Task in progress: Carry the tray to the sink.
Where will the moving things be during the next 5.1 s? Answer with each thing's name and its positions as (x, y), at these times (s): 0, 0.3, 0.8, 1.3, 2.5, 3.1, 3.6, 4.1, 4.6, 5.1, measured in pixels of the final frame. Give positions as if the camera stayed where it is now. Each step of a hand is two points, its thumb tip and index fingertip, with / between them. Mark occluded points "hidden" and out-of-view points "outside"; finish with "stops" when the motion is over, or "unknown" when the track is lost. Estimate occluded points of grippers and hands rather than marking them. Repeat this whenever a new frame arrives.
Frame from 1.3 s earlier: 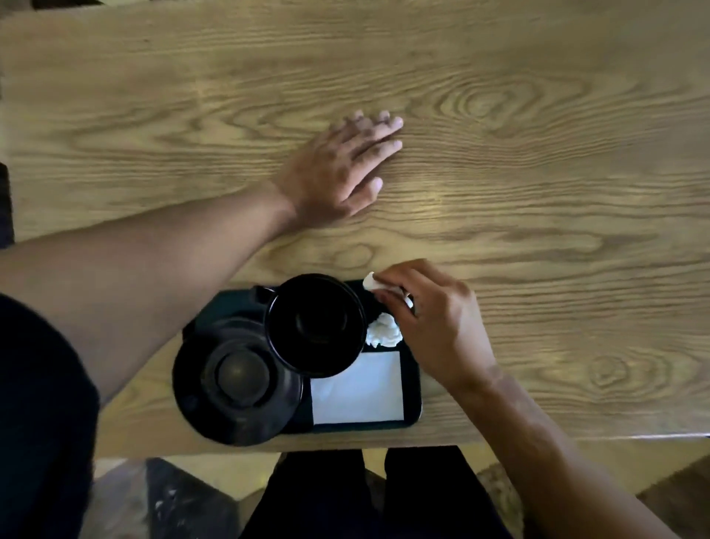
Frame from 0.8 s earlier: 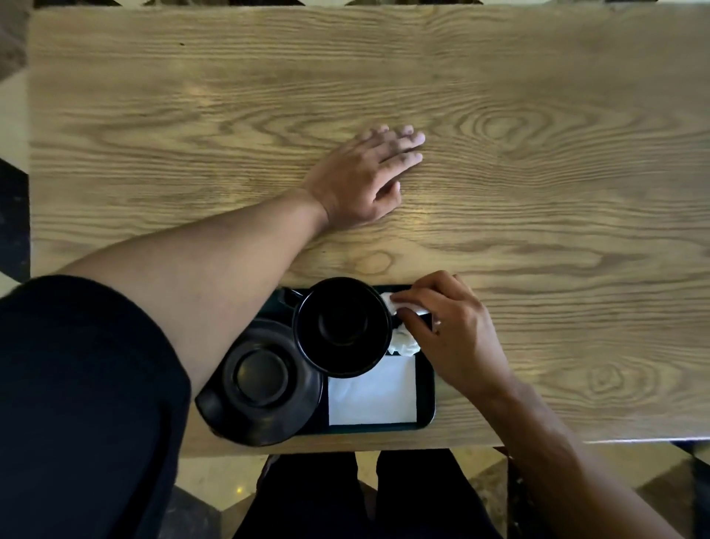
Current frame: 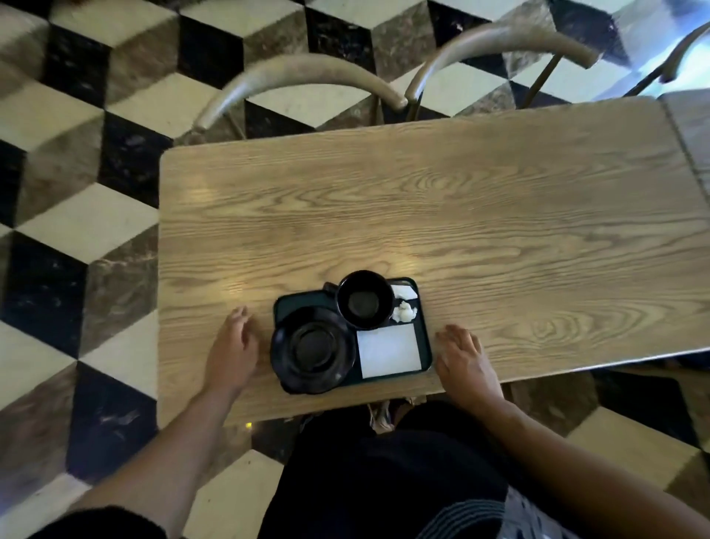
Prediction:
dark green tray with dishes: (353, 336) (353, 336) (353, 336) (352, 333) (344, 339) (303, 385) (194, 473) (52, 532) outside outside
small folded white napkin: (405, 292) (405, 292) (405, 292) (405, 291) (395, 293) (331, 316) (203, 393) (50, 448) outside outside
left hand: (252, 334)/(250, 316) (287, 413)/(284, 408) (292, 415)/(294, 428) (263, 344)/(275, 349) (263, 346)/(274, 347) (213, 441)/(235, 433) outside outside outside outside
right hand: (440, 356)/(439, 341) (429, 409)/(434, 420) (430, 380)/(434, 391) (429, 319)/(423, 332) (416, 315)/(407, 310) (357, 325)/(353, 320) (244, 388)/(244, 384) (107, 432)/(108, 427) (2, 385)/(11, 381) outside/(3, 254)

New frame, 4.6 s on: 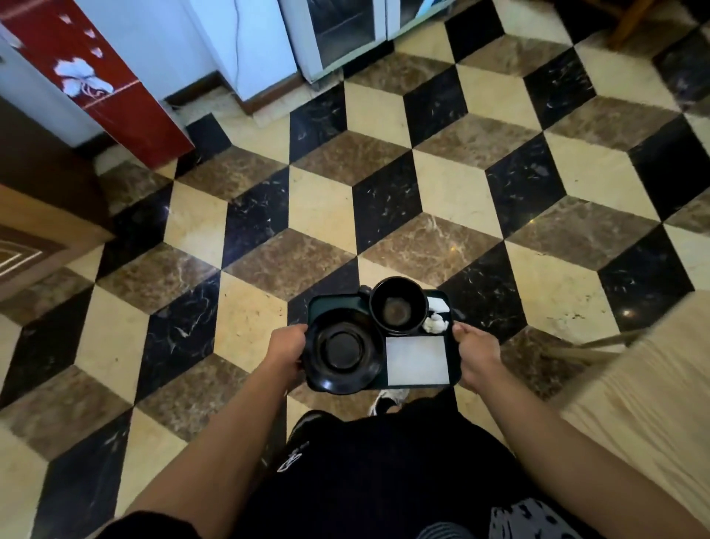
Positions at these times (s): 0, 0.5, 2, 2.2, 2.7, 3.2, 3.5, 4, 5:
dark green tray with dishes: (383, 340) (454, 238) outside outside outside outside outside outside outside
small folded white napkin: (438, 304) (520, 221) outside outside outside outside outside outside outside
left hand: (308, 338)/(319, 337) (398, 206)/(403, 202) outside outside outside outside outside outside outside
right hand: (451, 329)/(447, 326) (531, 247)/(525, 246) outside outside outside outside outside outside outside

